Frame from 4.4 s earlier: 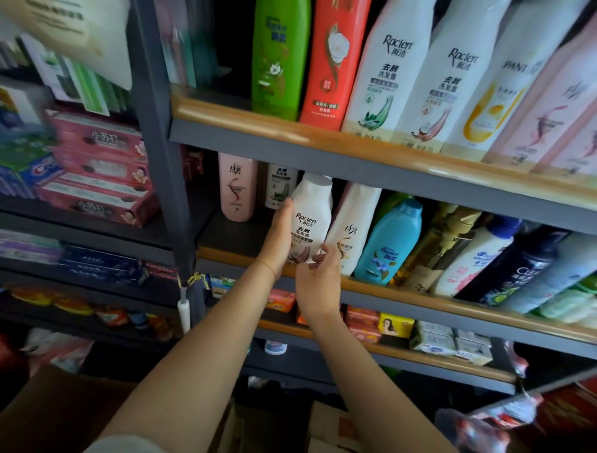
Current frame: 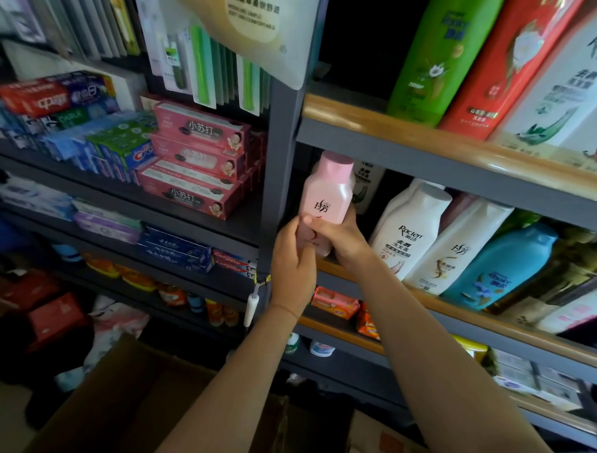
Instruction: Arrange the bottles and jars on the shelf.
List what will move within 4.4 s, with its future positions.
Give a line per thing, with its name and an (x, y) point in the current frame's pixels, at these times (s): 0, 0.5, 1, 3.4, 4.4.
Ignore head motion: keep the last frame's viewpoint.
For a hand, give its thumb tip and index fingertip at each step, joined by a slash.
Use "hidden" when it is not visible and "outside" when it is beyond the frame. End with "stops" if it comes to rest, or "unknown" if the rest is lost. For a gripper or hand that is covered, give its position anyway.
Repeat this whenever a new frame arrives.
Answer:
pink shampoo bottle: (326, 201) (310, 197) stops
white Racien shampoo bottle with green aloe label: (365, 183) (365, 183) (365, 183) (353, 203) (356, 216)
left hand: (307, 239)/(303, 213) (298, 258)/(293, 228) (306, 254)/(307, 243) (359, 220)/(344, 224) (364, 226)/(345, 229)

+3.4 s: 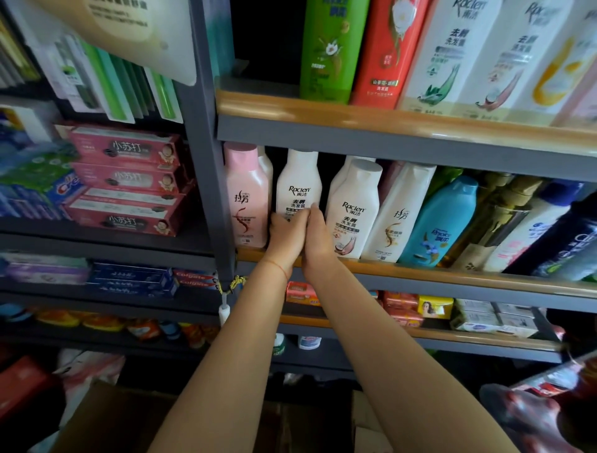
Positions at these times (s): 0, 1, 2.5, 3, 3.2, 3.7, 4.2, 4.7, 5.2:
white Racien shampoo bottle with green aloe label: (298, 192) (304, 204) (314, 203) (314, 203) (305, 201) stops
left hand: (308, 207)/(295, 214) (310, 211)/(294, 218) (325, 184)/(290, 178) (317, 187)/(285, 175) (282, 199)/(278, 216) (247, 190)/(222, 166) (248, 194)/(239, 184) (248, 200)/(232, 191) (238, 206)/(224, 191)
right hand: (305, 201)/(293, 211) (336, 226)/(330, 224) (352, 209)/(339, 177) (363, 218)/(348, 177) (330, 215)/(322, 206) (246, 182)/(272, 175) (249, 185)/(274, 180) (240, 207)/(267, 180) (248, 196)/(230, 157)

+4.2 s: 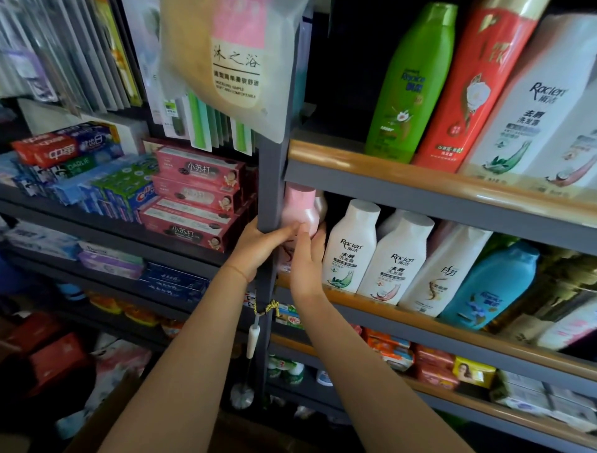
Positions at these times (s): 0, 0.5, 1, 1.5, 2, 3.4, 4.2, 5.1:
left hand: (299, 228)/(292, 216) (298, 234)/(284, 222) (287, 237)/(277, 221) (295, 241)/(279, 222) (301, 230)/(291, 202) (298, 261)/(285, 239) (280, 247)/(248, 230) (317, 237)/(318, 217)
right hand: (303, 222)/(324, 217) (291, 239)/(318, 217) (299, 230)/(290, 193) (308, 234)/(300, 196) (302, 250)/(305, 208) (299, 297)/(309, 258) (314, 266)/(318, 243) (361, 246)/(359, 225)

